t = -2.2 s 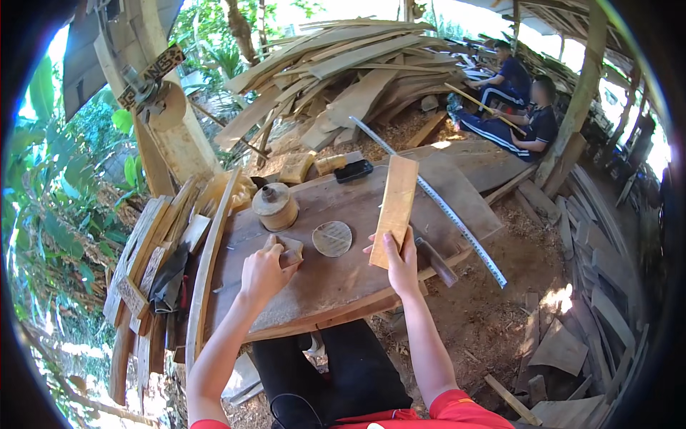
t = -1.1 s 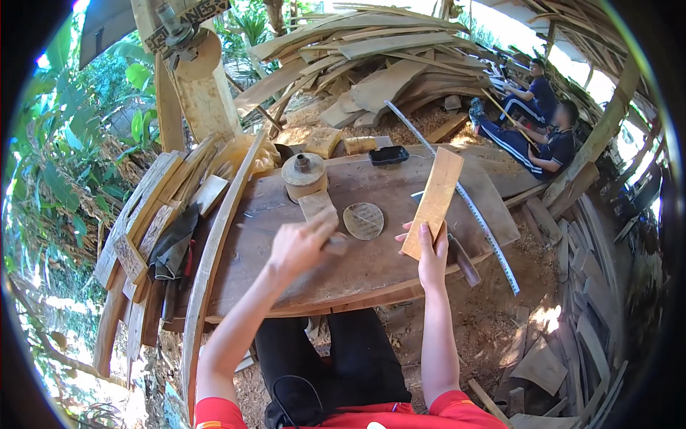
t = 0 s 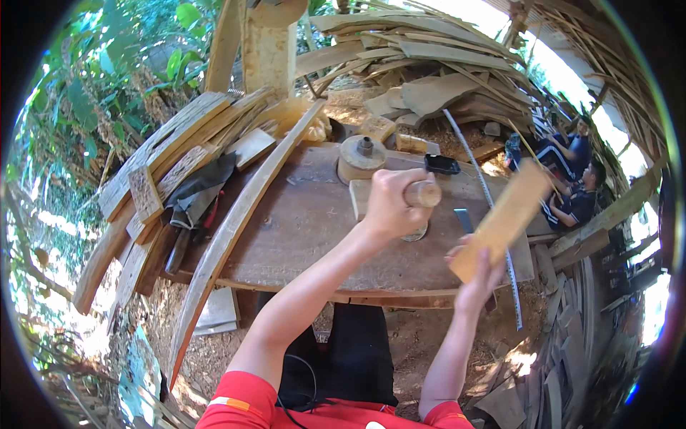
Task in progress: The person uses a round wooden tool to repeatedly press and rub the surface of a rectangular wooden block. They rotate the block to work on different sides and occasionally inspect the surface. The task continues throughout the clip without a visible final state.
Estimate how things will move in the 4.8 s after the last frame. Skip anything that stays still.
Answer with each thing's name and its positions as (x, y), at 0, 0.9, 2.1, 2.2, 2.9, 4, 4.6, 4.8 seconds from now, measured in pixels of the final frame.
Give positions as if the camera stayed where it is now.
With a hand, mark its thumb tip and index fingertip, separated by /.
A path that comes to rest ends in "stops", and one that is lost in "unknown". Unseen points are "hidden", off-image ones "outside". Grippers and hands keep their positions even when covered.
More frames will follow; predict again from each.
long rectangular wooden mallet block: (502, 220) (482, 282) (477, 330) (471, 322) (474, 230) (467, 228) stops
narrow chisel with round wooden handle: (405, 197) (410, 221) (398, 246) (398, 249) (329, 196) (325, 198) (319, 178) (321, 178)
small square wooden block: (362, 198) (362, 198) (362, 198) (362, 198) (365, 205) (359, 204) (347, 200) (347, 199)
left hand: (436, 176)/(417, 194) (433, 215)/(419, 222) (421, 255)/(406, 257) (419, 254)/(405, 256) (372, 189)/(337, 189) (363, 187)/(335, 188) (353, 191)/(323, 187) (352, 191)/(324, 188)
right hand: (490, 249)/(486, 231) (447, 323)/(463, 293) (431, 340)/(449, 317) (431, 338)/(448, 316) (456, 252)/(459, 242) (450, 246)/(452, 240) stops

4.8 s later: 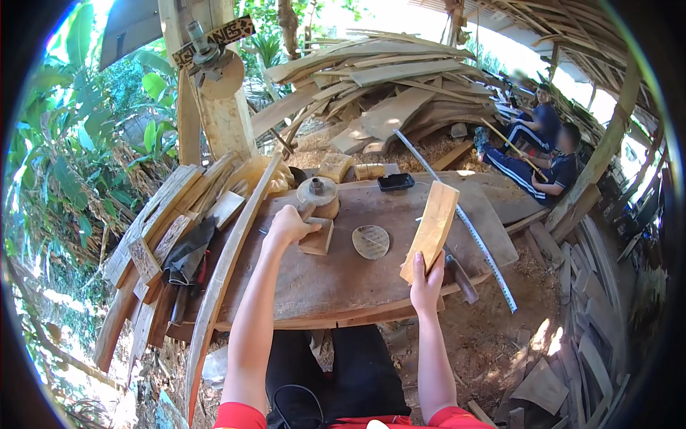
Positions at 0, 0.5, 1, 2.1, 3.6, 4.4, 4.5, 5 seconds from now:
long rectangular wooden mallet block: (431, 232) (430, 231) (428, 231) (429, 232) (354, 211) (353, 208) (352, 207) (356, 211)
narrow chisel with round wooden handle: (292, 222) (293, 219) (296, 221) (302, 223) (310, 242) (310, 240) (310, 242) (291, 242)
small square wooden block: (317, 236) (315, 236) (315, 237) (322, 236) (331, 231) stops
left hand: (320, 228)/(296, 231) (320, 228)/(298, 226) (320, 226)/(299, 220) (331, 230)/(310, 222) (320, 242)/(322, 229) (320, 246)/(324, 232) (325, 248)/(325, 234) (313, 250)/(318, 239)
right hand: (418, 255)/(423, 248) (418, 254)/(423, 247) (416, 254)/(421, 247) (416, 254)/(422, 248) (353, 225)/(346, 222) (350, 221)/(348, 223) (347, 223)/(348, 223) (353, 223)/(350, 224)

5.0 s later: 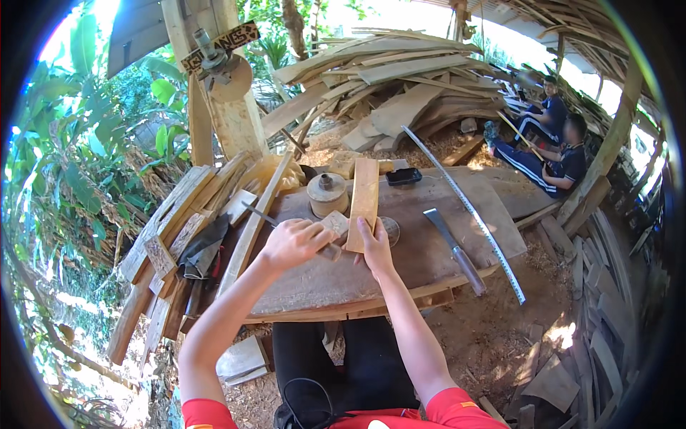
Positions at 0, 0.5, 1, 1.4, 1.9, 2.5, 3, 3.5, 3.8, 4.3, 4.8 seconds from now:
long rectangular wooden mallet block: (363, 205) (367, 201) (422, 210) (421, 210) (420, 210) (422, 208) (469, 233) (419, 261) (463, 282) (436, 290) (413, 285)
narrow chisel with round wooden handle: (300, 236) (290, 247) (308, 258) (336, 261) (362, 275) (354, 228) (372, 230) (361, 237) (364, 243) (356, 254) (345, 257)
small square wooden block: (336, 225) (335, 226) (329, 229) (326, 226) (326, 226) (326, 226) (326, 226) (326, 226) (326, 226) (326, 226) (306, 223)
left hand: (321, 243)/(326, 232) (322, 244)/(319, 222) (330, 250)/(319, 245) (362, 259)/(348, 257) (397, 282)/(372, 279) (378, 213)/(358, 231) (395, 225)/(385, 225) (388, 233)/(384, 229) (385, 246)/(381, 242) (377, 259)/(364, 259) (373, 268)/(364, 264)
right hand: (360, 217)/(358, 218) (366, 215)/(362, 213) (418, 224)/(410, 221) (420, 224)/(410, 221) (420, 224)/(411, 222) (425, 225)/(416, 220) (450, 304)/(459, 264) (420, 322)/(444, 282) (421, 331)/(439, 297) (411, 339)/(421, 311) (404, 320)/(419, 289)

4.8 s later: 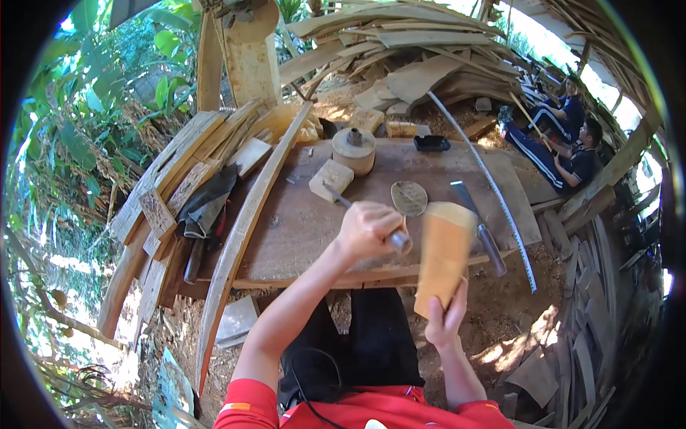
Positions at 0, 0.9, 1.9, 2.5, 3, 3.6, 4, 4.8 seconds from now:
long rectangular wooden mallet block: (444, 260) (467, 197) (466, 199) (467, 200) (468, 200) (606, 180) (470, 125) (468, 185)
narrow chisel with round wooden handle: (373, 222) (305, 197) (388, 253) (398, 225) (386, 185) (386, 142) (389, 148) (317, 132)
small square wooden block: (331, 180) (338, 185) (357, 182) stops
left hand: (401, 237)/(394, 231) (326, 205)/(332, 182) (423, 267)/(398, 259) (430, 227)/(409, 228) (412, 171)/(389, 187) (408, 136)/(394, 155) (414, 142)/(399, 156) (320, 101)/(318, 119)
right hand: (432, 297)/(448, 265) (463, 214)/(456, 209) (462, 218)/(457, 211) (463, 218)/(457, 212) (463, 218)/(457, 213) (546, 208)/(543, 169) (469, 188)/(478, 162) (466, 199)/(454, 197)

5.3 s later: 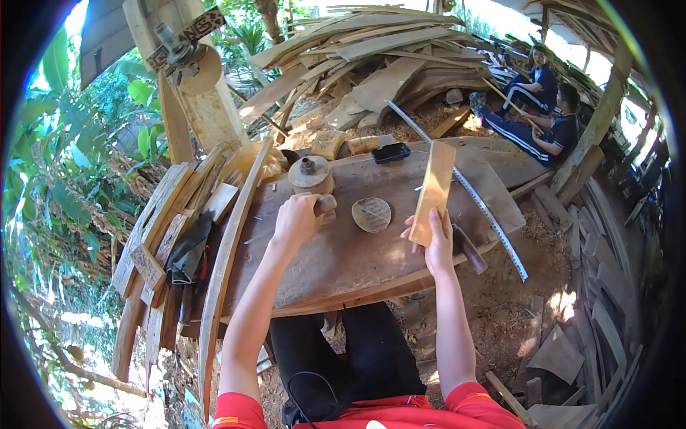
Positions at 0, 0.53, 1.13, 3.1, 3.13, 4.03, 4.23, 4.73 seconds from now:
narrow chisel with round wooden handle: (305, 214) (304, 211) (306, 213) (271, 185) (275, 189) (287, 238) (318, 258) (364, 269)
left hand: (319, 210)/(319, 203) (318, 206)/(315, 199) (318, 210)/(319, 197) (293, 174)/(288, 164) (299, 182)/(291, 174) (310, 234)/(312, 214) (351, 258)/(338, 249) (403, 268)/(373, 273)

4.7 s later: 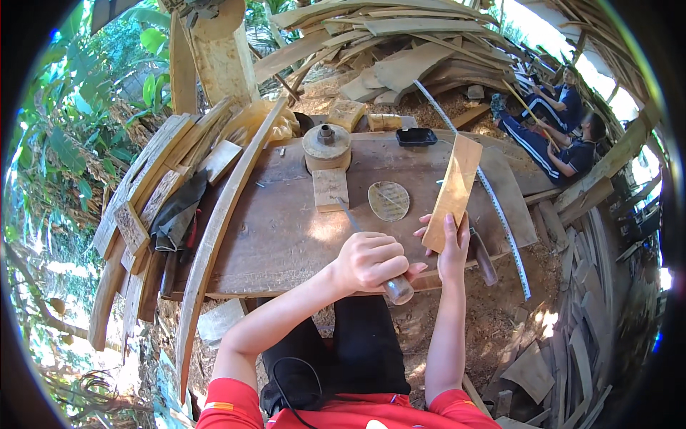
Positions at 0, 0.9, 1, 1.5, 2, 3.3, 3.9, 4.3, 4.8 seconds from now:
long rectangular wooden mallet block: (452, 193) (430, 169) (417, 175) (612, 187) (513, 193) (488, 372) (443, 304) (453, 298) (541, 334)
narrow chisel with round wooden handle: (378, 264) (367, 163) (360, 161) (357, 150) (375, 181) (382, 253) (366, 269) (355, 260) (368, 245)
left hand: (420, 269)/(388, 270) (398, 156)/(388, 164) (395, 149)/(382, 161) (381, 141)/(370, 150) (395, 182)/(391, 183) (409, 263)/(397, 260) (396, 268)/(372, 276) (386, 269)/(364, 269) (394, 247)/(381, 250)
right hand: (450, 212)/(445, 205) (450, 246)/(472, 193) (470, 253)/(487, 195) (493, 242)/(524, 185) (461, 285)/(490, 238) (430, 356)/(443, 318) (421, 334)/(440, 304) (436, 328)/(449, 298) (500, 369)/(517, 308)

